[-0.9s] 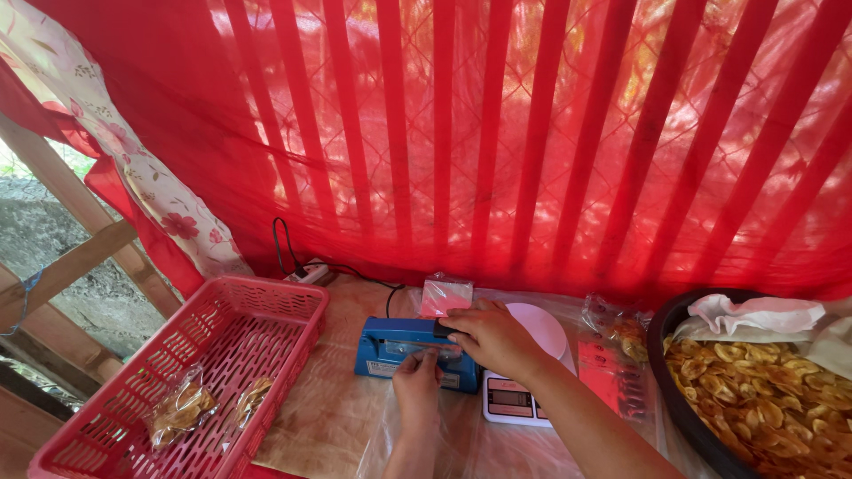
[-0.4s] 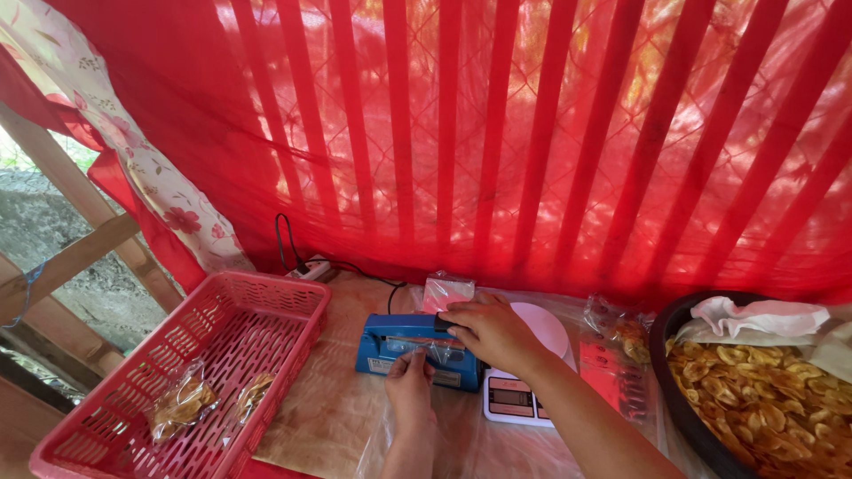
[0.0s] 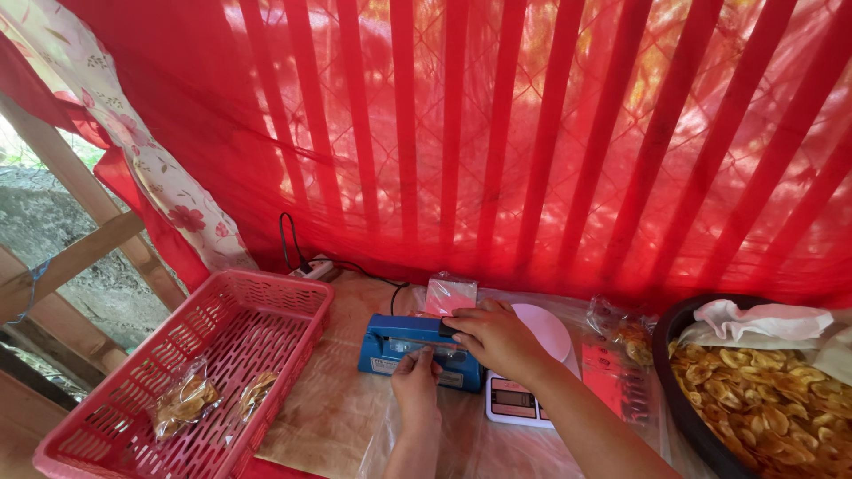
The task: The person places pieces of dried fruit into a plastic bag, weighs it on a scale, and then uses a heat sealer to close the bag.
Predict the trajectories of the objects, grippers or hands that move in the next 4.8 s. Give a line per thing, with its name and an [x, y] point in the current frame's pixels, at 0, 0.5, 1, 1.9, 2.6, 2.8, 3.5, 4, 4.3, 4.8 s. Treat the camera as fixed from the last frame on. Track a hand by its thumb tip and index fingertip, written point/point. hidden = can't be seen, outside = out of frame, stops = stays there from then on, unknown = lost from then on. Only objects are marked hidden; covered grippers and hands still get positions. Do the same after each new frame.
clear bag of dried fruit chips: [430, 346] [430, 345] [431, 344] [433, 318] [430, 316] [429, 316] [429, 344] [457, 334] [510, 377] [492, 422]
left hand: [427, 347]/[432, 354] [427, 347]/[431, 355] [425, 346]/[429, 353] [426, 348]/[430, 354] [431, 345]/[434, 364] [424, 348]/[426, 357] [426, 349]/[428, 358] [458, 331]/[462, 339] [485, 344]/[494, 343] [480, 400]/[486, 388]
right hand: [462, 340]/[448, 323] [466, 340]/[450, 323] [467, 344]/[452, 323] [468, 346]/[453, 326] [466, 344]/[453, 326] [466, 344]/[453, 327] [464, 338]/[450, 322] [485, 367]/[488, 304] [508, 378]/[501, 363] [495, 414]/[484, 397]

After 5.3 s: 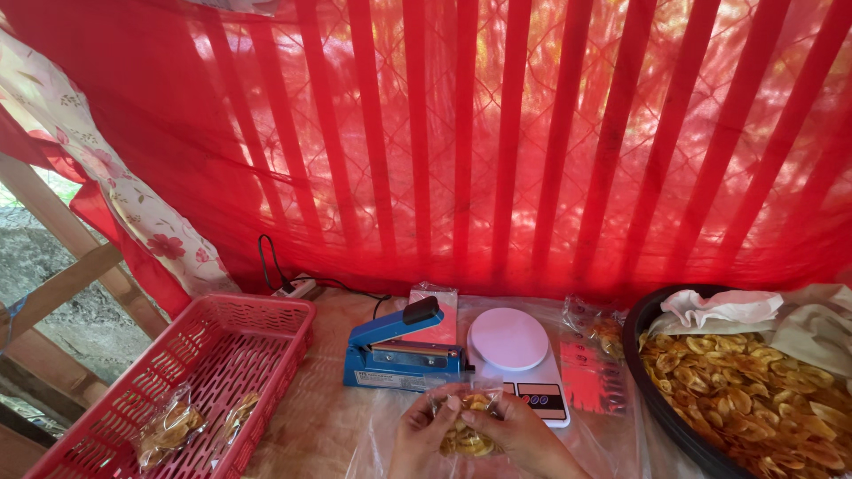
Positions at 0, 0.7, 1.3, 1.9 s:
clear bag of dried fruit chips: [467, 422] [200, 370] [207, 369] [207, 369]
empty clear plastic bag: hidden [593, 375] [546, 379] [513, 391]
left hand: [452, 401]/[458, 390] [215, 343]/[164, 344] [495, 383]/[498, 364] [521, 394]/[517, 396]
right hand: [467, 414]/[457, 405] [579, 400]/[587, 379] [580, 389]/[563, 387] [520, 387]/[530, 370]

